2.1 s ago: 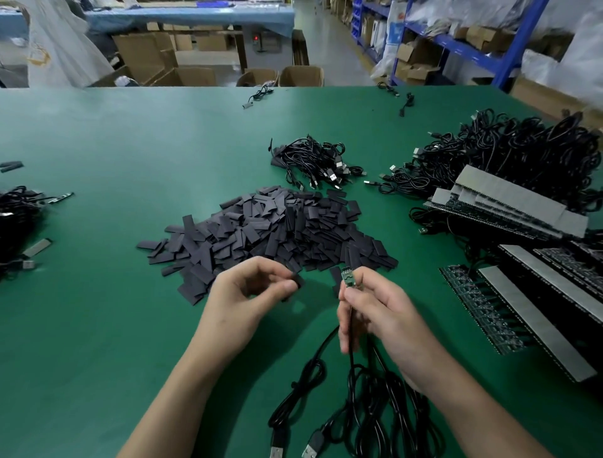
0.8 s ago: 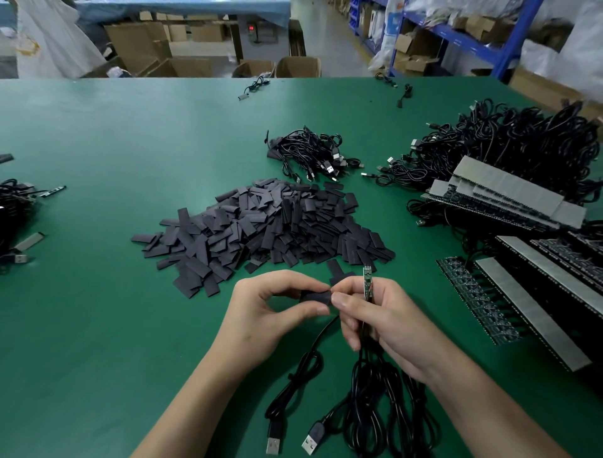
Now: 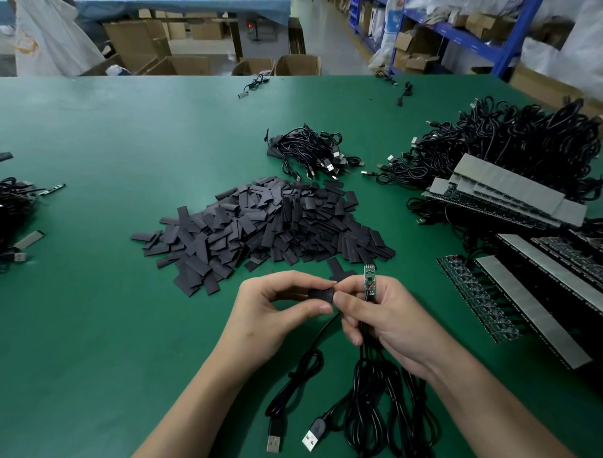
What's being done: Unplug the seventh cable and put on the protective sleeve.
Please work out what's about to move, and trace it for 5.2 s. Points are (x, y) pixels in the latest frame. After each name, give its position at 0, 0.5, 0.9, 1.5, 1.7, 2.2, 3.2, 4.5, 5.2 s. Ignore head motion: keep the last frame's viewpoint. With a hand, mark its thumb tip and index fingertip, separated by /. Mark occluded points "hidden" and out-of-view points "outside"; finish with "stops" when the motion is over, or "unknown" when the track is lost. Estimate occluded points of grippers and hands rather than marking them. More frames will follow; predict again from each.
flat black protective sleeve: (321, 296) (321, 296) (320, 298) (318, 300) (318, 301) (321, 304) (304, 281) (311, 305) (313, 303)
left hand: (332, 303)/(333, 283) (332, 303)/(332, 283) (331, 304)/(331, 286) (331, 307)/(331, 291) (333, 309)/(330, 291) (330, 310)/(329, 294) (309, 286)/(313, 273) (320, 315)/(320, 296) (321, 310)/(321, 294)
right hand: (330, 297)/(331, 299) (334, 297)/(332, 297) (332, 300)/(335, 303) (331, 301)/(331, 301) (332, 302)/(332, 305) (337, 306)/(341, 306) (344, 287)/(347, 308) (329, 306)/(335, 326) (332, 309)/(331, 323)

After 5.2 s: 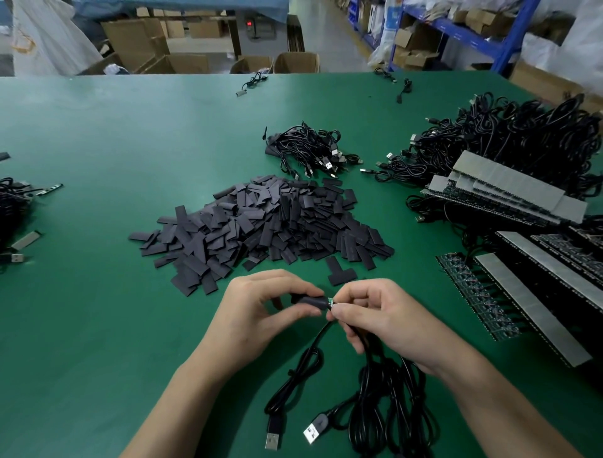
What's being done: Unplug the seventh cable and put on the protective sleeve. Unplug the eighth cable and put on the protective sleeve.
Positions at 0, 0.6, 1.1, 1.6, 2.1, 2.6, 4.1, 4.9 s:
black USB cable with small circuit board: (366, 395) (363, 394) (355, 385) (349, 383) (346, 382) (338, 371) (336, 101) (316, 131)
flat black protective sleeve: (311, 302) (311, 295) (316, 275) (317, 277) (317, 280) (306, 268) (293, 87) hidden
left hand: (319, 309)/(319, 293) (317, 301)/(317, 277) (306, 280)/(306, 254) (297, 273)/(303, 255) (303, 278)/(309, 260) (298, 268)/(298, 251) (350, 327)/(336, 282) (320, 304)/(333, 296)
right hand: (330, 309)/(329, 322) (328, 302)/(329, 318) (328, 292)/(323, 304) (324, 294)/(319, 307) (323, 297)/(319, 308) (317, 301)/(311, 302) (328, 100)/(331, 77) (356, 265)/(364, 271)

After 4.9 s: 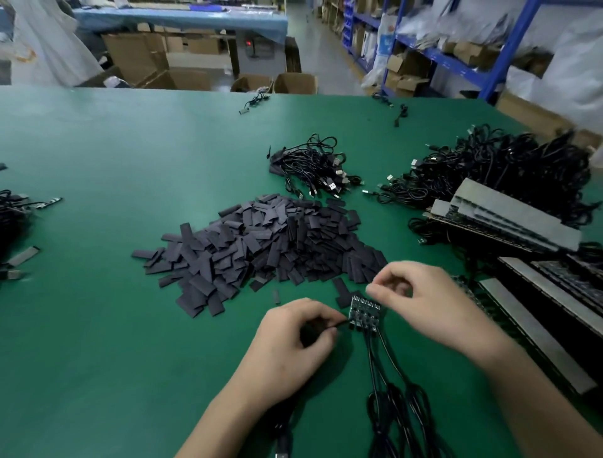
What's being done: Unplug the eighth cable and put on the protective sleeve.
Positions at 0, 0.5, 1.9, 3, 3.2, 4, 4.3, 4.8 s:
black USB cable with small circuit board: (282, 415) (267, 407) (274, 403) (430, 388) (427, 388) (422, 396) (420, 397) (424, 400)
flat black protective sleeve: hidden hidden hidden (372, 310) (368, 308) (339, 304) (332, 310) (319, 302)
black USB cable with small circuit board: (379, 414) (365, 422) (361, 438) stops
circuit board strip with attached black cables: (394, 382) (381, 385) (382, 415) (378, 407) stops
left hand: (331, 328)/(343, 320) (332, 310)/(331, 311) (320, 307)/(317, 311) (388, 308)/(367, 292) (375, 303)/(363, 294) (343, 316)/(340, 312) (349, 318)/(340, 298) (328, 309)/(328, 292)
right hand: (365, 288)/(373, 294) (335, 313)/(333, 313) (313, 338)/(306, 311) (384, 274)/(387, 308) (386, 274)/(384, 305) (353, 298)/(352, 320) (348, 308)/(350, 323) (356, 299)/(356, 333)

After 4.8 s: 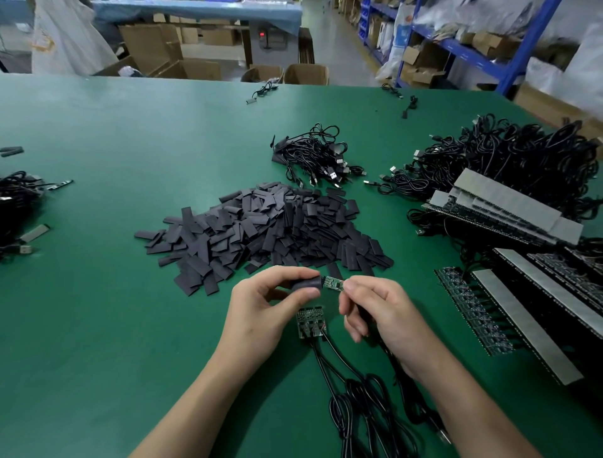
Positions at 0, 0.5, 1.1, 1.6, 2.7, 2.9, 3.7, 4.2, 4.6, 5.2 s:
black USB cable with small circuit board: (405, 382) (411, 387) (408, 384) (404, 377) (385, 367) (382, 366) (376, 366) (373, 364) (362, 345) (379, 263)
flat black protective sleeve: (307, 283) (311, 292) (312, 300) (310, 296) (322, 286) (323, 286) (322, 285) (321, 285) (285, 259) (338, 172)
left hand: (316, 291)/(316, 274) (317, 300)/(319, 284) (321, 308)/(322, 292) (318, 303)/(319, 288) (316, 293)/(312, 270) (315, 292)/(314, 271) (310, 286)/(314, 270) (313, 285)/(314, 273) (283, 263)/(277, 252) (337, 332)/(318, 296)
right hand: (344, 283)/(342, 314) (340, 286)/(341, 321) (334, 295)/(334, 328) (333, 306)/(334, 323) (332, 298)/(329, 315) (331, 299)/(330, 315) (329, 300)/(321, 309) (327, 297)/(320, 309) (328, 312)/(324, 308) (369, 235)/(365, 244)

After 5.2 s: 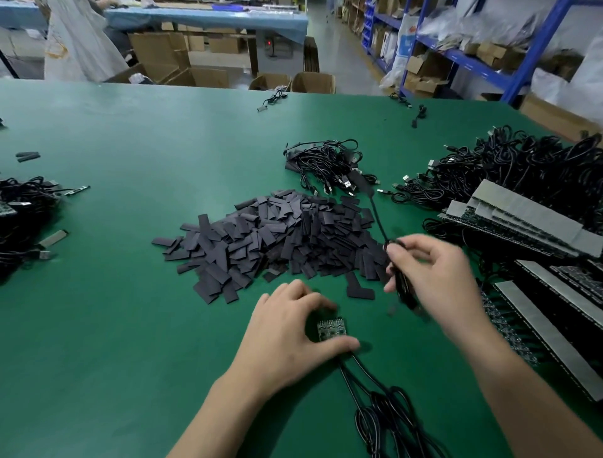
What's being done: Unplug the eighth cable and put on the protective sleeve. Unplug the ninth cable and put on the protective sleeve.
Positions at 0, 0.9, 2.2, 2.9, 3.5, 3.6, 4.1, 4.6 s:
black USB cable with small circuit board: (400, 274) (336, 158) (336, 158) hidden hidden hidden hidden hidden
black USB cable with small circuit board: (367, 425) (364, 409) (372, 409) (360, 404) (345, 320) (354, 298) (368, 362) (363, 341)
circuit board strip with attached black cables: (379, 395) (376, 377) (391, 393) (385, 391) (407, 358) (407, 357) (399, 368) (402, 390)
left hand: (363, 343)/(339, 306) (346, 318)/(343, 302) (342, 295)/(336, 301) (303, 275)/(307, 278) (262, 267)/(270, 262) (264, 265)/(272, 260) (331, 305)/(323, 308) (313, 271)/(307, 283)
right hand: (391, 245)/(387, 254) (338, 178)/(334, 183) (344, 299)/(343, 300) (331, 324)/(331, 287) (406, 286)/(390, 257) (421, 286)/(399, 256) (377, 308)/(381, 281) (400, 329)/(375, 295)

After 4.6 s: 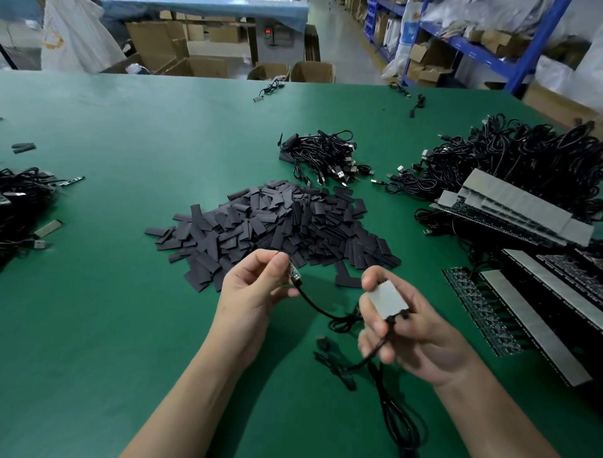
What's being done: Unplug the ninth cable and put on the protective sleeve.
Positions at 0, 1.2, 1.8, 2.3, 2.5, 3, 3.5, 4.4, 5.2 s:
black USB cable with small circuit board: (341, 326) (313, 362) (322, 347) (351, 359) (354, 360) (356, 360) (360, 355) (372, 355) (370, 353)
flat black protective sleeve: hidden hidden hidden (257, 241) (281, 241) (323, 295) (312, 289) (315, 297) (316, 305)
circuit board strip with attached black cables: (379, 373) (375, 393) stops
left hand: (296, 259)/(290, 271) (328, 282)/(318, 286) (271, 254)/(261, 233) (258, 246)/(254, 233) (278, 249)/(278, 234) (328, 304)/(330, 288) (318, 295)/(322, 283) (321, 304)/(324, 289) (320, 308)/(322, 295)
right hand: (377, 314)/(356, 282) (324, 300)/(309, 311) (349, 282)/(323, 294) (344, 287)/(329, 314) (345, 281)/(332, 309) (338, 289)/(335, 312) (347, 285)/(350, 318) (335, 308)/(360, 339) (332, 307)/(339, 336)

